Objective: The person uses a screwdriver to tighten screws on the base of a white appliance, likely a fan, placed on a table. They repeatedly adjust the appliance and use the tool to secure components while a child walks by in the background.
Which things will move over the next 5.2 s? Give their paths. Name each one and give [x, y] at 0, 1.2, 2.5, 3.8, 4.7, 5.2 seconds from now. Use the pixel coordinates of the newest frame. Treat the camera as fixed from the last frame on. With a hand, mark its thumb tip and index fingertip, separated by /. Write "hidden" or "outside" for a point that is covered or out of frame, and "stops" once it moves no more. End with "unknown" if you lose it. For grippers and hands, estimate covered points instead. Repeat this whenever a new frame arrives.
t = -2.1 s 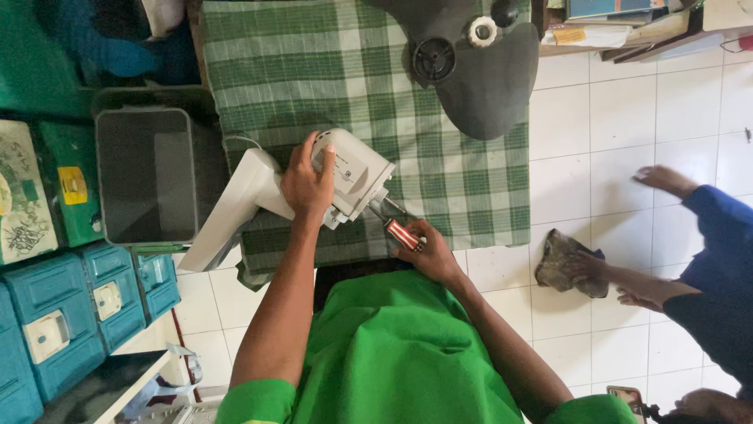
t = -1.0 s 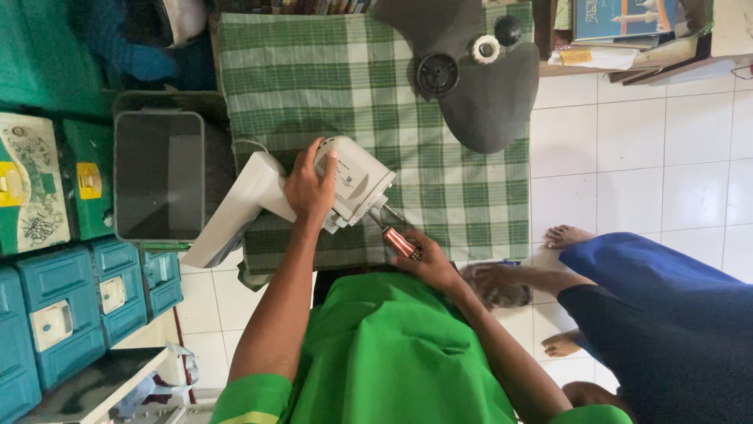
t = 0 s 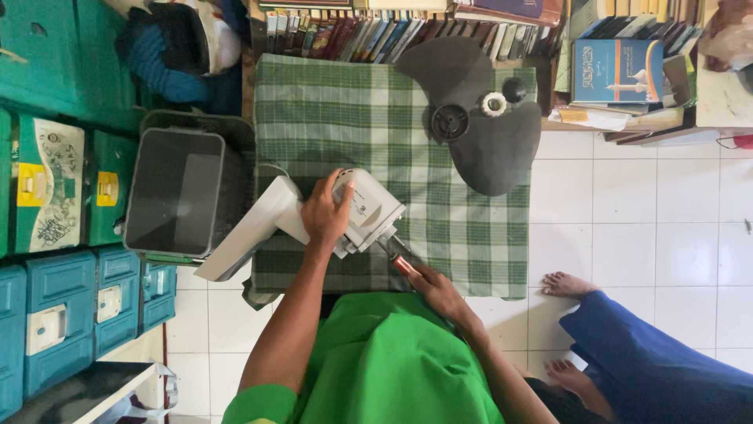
right hand: [412, 274]/[411, 276] [409, 285]/[418, 265] [411, 274]/[408, 262] stops

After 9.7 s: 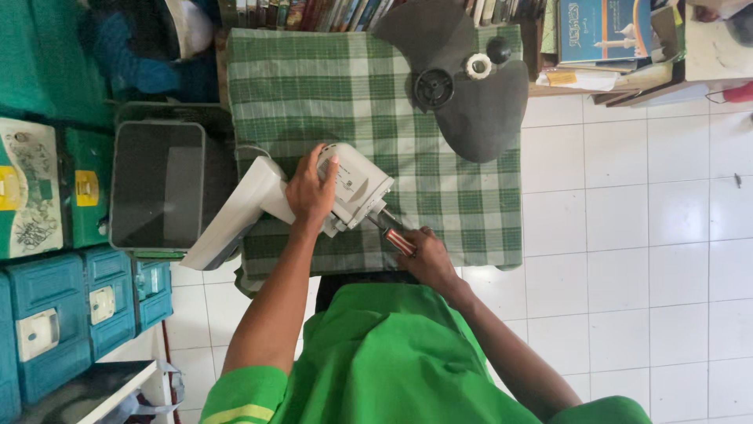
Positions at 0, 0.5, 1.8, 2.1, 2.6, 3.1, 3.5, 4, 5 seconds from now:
right hand: [400, 258]/[401, 238] [402, 248]/[404, 232] [396, 255]/[404, 235] [391, 251]/[399, 232] [395, 255]/[400, 238] [398, 252]/[399, 233] [397, 257]/[397, 235] [396, 262]/[398, 235] [395, 238]/[400, 227]

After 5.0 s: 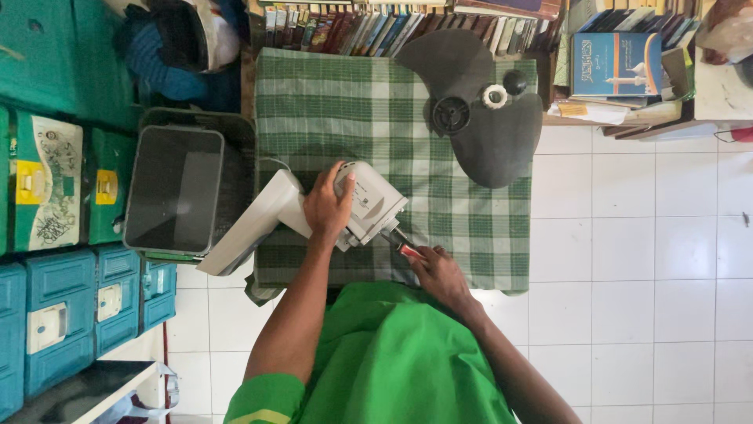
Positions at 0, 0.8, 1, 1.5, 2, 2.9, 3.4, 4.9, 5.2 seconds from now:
red and white striped screwdriver: [409, 252] [410, 259] [429, 265] [456, 238] [461, 242] stops
right hand: [411, 258]/[417, 248] [412, 273]/[420, 258] [430, 275]/[438, 267] [452, 245]/[462, 234] [388, 243]/[383, 248] [385, 231]/[382, 235] [386, 233]/[382, 234] [382, 239]/[378, 238] [384, 239]/[379, 238]

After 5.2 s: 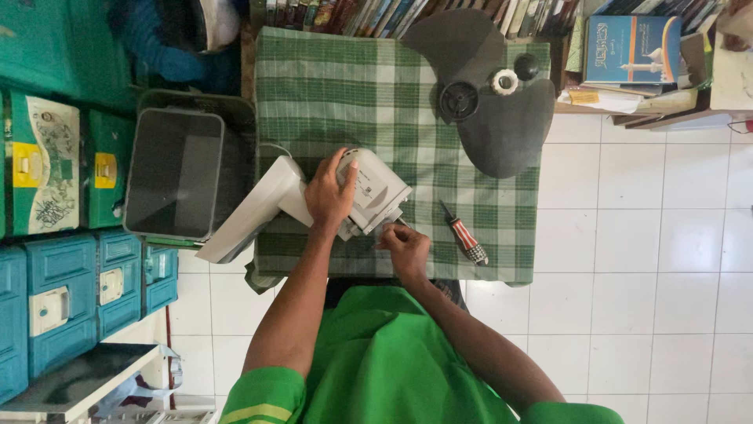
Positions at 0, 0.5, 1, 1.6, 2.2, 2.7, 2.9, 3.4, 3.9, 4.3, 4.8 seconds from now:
white fan motor and base: [354, 194] [354, 193] [357, 190] [361, 181] [363, 177] [363, 180] [362, 182] [355, 185] [358, 194] [347, 188] [320, 116]
red and white striped screwdriver: [465, 236] [465, 236] [465, 236] [465, 236] [465, 236] [465, 236] [465, 226] [461, 227] [441, 252] [418, 234] [405, 174]
small metal screw: [381, 239] [392, 241] [441, 228] [515, 108] hidden hidden hidden hidden hidden hidden hidden
left hand: [356, 164]/[343, 149] [355, 161]/[344, 147] [358, 160]/[348, 146] [359, 154]/[350, 141] [362, 152]/[352, 141] [361, 154]/[352, 141] [363, 155]/[353, 141] [401, 210]/[348, 145] [392, 225]/[358, 151] [384, 226]/[341, 144] [356, 179]/[243, 117]
right hand: [387, 230]/[383, 229] [398, 240]/[393, 239] [449, 236]/[444, 234] [520, 111]/[517, 113] [522, 71]/[519, 76] [513, 152]/[513, 151] [464, 217]/[468, 205] [458, 230]/[468, 215] [433, 236]/[425, 241] [400, 232]/[402, 237] [388, 181]/[394, 177]

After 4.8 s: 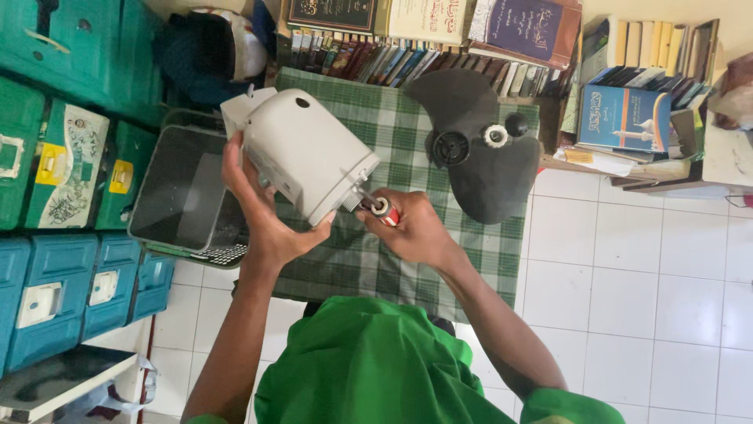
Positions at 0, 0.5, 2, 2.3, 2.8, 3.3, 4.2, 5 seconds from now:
white fan motor and base: [304, 153] [284, 198] [299, 218] [297, 220] [296, 219] [298, 217] [295, 215] [298, 210]
red and white striped screwdriver: [384, 212] [370, 255] [375, 261] [373, 272] [382, 282] [376, 273] [387, 276] [383, 263]
left hand: [331, 212]/[232, 147] [328, 270]/[221, 216] [304, 247]/[287, 232] [299, 228]/[286, 233] [298, 223]/[294, 227] [300, 224]/[296, 227] [344, 236]/[310, 226] [345, 232]/[311, 226]
right hand: [362, 217]/[368, 214] [384, 259]/[366, 237] [368, 267]/[371, 253] [364, 280]/[365, 263] [376, 289]/[378, 271] [366, 276]/[365, 264] [394, 264]/[375, 264] [379, 266]/[377, 265]

